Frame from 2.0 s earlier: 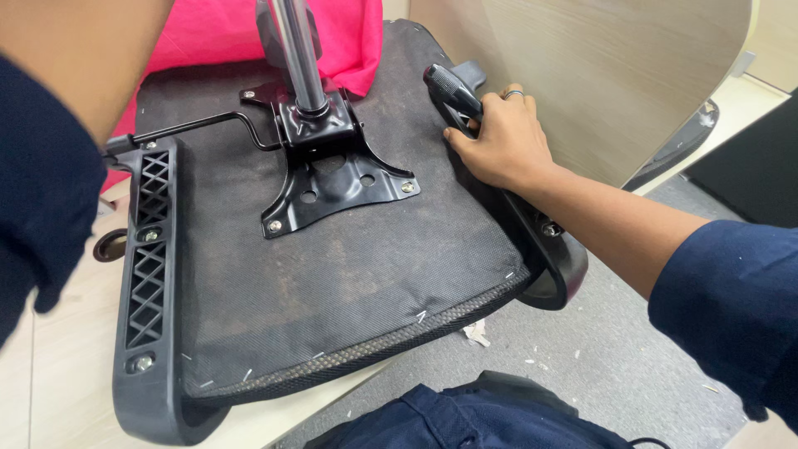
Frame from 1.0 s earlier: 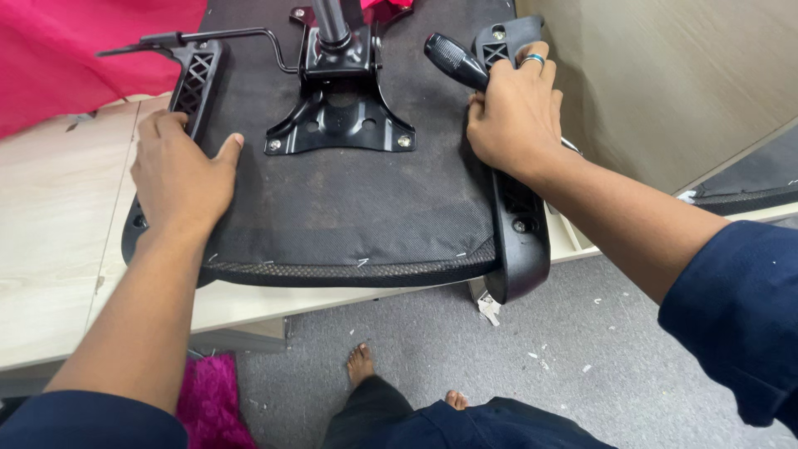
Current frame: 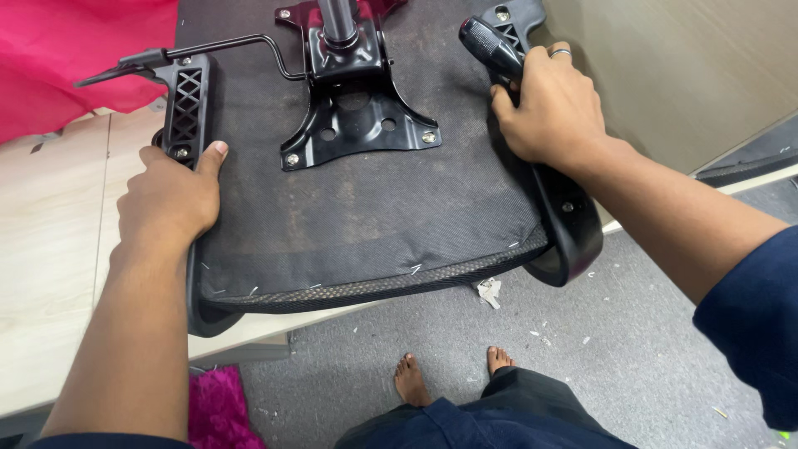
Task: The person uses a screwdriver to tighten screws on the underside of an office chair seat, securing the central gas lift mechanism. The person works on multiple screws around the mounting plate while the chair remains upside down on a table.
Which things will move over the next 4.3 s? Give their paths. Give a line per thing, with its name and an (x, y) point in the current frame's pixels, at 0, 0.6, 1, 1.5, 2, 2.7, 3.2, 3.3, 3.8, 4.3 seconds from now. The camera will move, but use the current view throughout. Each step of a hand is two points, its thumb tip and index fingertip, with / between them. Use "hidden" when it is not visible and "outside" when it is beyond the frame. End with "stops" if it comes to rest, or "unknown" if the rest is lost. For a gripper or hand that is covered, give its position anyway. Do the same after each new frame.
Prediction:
black-handled screwdriver: (509, 65) (490, 51) (474, 42) (461, 12) outside outside outside outside outside outside
bright pink cloth: (77, 56) (77, 56) (77, 56) (77, 56) (77, 56) (59, 35) (74, 17) (74, 17) outside outside
left hand: (221, 149)/(159, 166) (265, 151)/(194, 126) outside outside outside outside outside outside outside outside/(324, 2)
right hand: (498, 95)/(534, 81) (485, 80)/(519, 55) (485, 59)/(489, 36) (458, 29)/(456, 6) outside outside outside outside outside outside

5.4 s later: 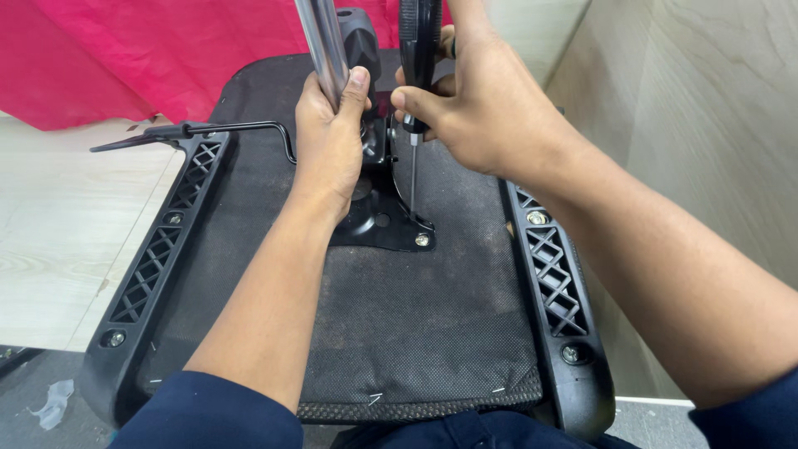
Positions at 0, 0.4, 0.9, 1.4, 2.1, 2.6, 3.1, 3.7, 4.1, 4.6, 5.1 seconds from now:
black-handled screwdriver: (416, 94) (425, 96) (430, 82) (434, 124) (442, 145) (440, 156) (453, 146) (439, 162) (443, 159) (459, 162) (436, 179)
left hand: (361, 66)/(362, 85) (356, 56)/(357, 80) (372, 154)/(328, 123) (432, 255)/(424, 222) (431, 243)/(429, 229) (426, 244)/(418, 220) (426, 238)/(422, 226) (427, 235)/(422, 224) (429, 235)/(424, 226) (430, 235)/(425, 229) (427, 235)/(419, 224)
right hand: (404, 93)/outside (403, 105)/outside (402, 124)/outside (405, 141)/(425, 7) (398, 150)/(420, 86) (394, 152)/(402, 90) (416, 123)/(434, 83) (393, 116)/(453, 104) (431, 142)/(469, 126) (437, 169)/(449, 143) (399, 141)/(424, 112)

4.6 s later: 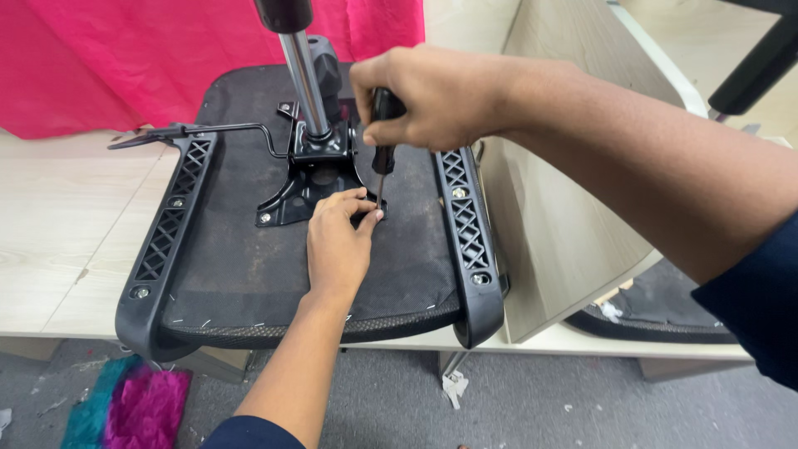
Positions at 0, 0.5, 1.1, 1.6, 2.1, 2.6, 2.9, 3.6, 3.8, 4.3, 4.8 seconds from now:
black-handled screwdriver: (385, 137) (371, 151) (380, 149) (389, 146) (386, 150) (383, 154) (383, 144) (346, 153) (336, 155) (351, 147) (362, 137)
right hand: (370, 141)/(379, 125) (342, 121)/(361, 104) (351, 104)/(370, 100) (364, 97)/(393, 101) (332, 119)/(370, 119) (359, 110)/(381, 94) (360, 116)/(393, 109) (312, 154)/(332, 103) (311, 171)/(328, 118) (344, 160)/(324, 107) (349, 149)/(335, 98)

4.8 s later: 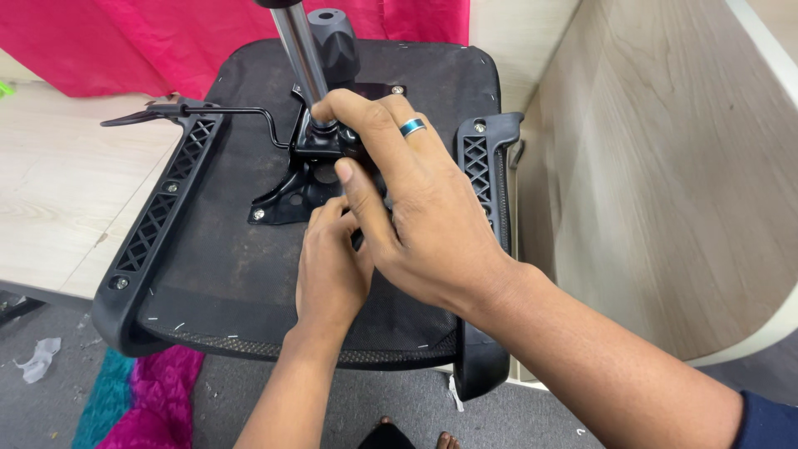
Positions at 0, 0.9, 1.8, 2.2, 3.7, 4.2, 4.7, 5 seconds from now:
black-handled screwdriver: (355, 152) (340, 123) (362, 154) (367, 153) (370, 154) (363, 156) (364, 149) (391, 146)
right hand: (339, 165)/(321, 102) (337, 126)/(319, 74) (346, 158)/(326, 97) (331, 157)/(334, 91) (332, 140)/(308, 95) (344, 151)/(315, 104) (352, 140)/(322, 94) (372, 132)/(364, 97)

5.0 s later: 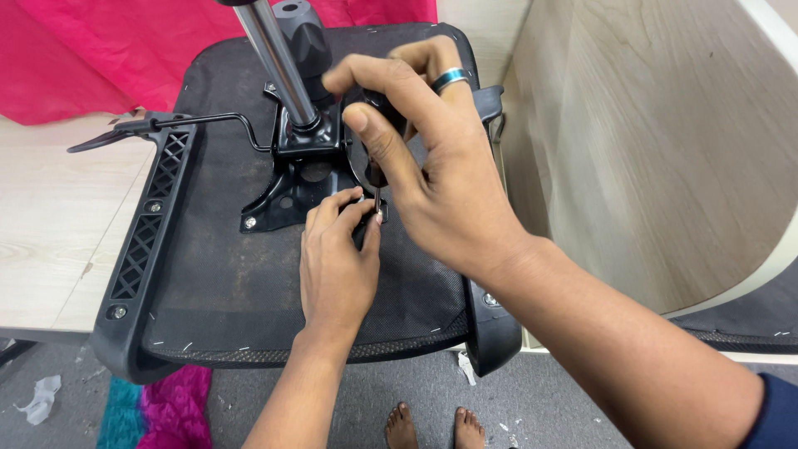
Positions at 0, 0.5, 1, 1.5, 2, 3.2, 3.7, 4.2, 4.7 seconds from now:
black-handled screwdriver: (379, 135) (370, 132) (371, 138) (368, 133) (359, 129) (361, 129) (339, 137) (346, 127) (373, 132)
right hand: (359, 122)/(346, 87) (347, 118)/(329, 74) (350, 116)/(321, 61) (349, 119)/(321, 53) (333, 104)/(312, 65) (330, 133)/(320, 90) (298, 140)/(280, 87) (305, 118)/(278, 57) (343, 107)/(319, 50)

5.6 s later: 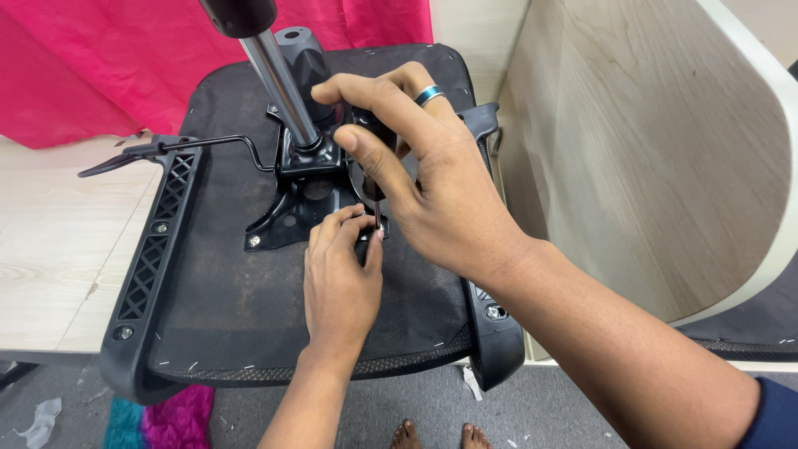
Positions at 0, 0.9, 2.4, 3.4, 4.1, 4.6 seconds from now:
black-handled screwdriver: (372, 150) (356, 159) (331, 163) (337, 161) (332, 165) (331, 170)
right hand: (340, 139)/(322, 94) (332, 166)/(313, 119) (296, 167)/(283, 115) (301, 164)/(287, 108) (305, 158)/(270, 109) (292, 163)/(262, 124)

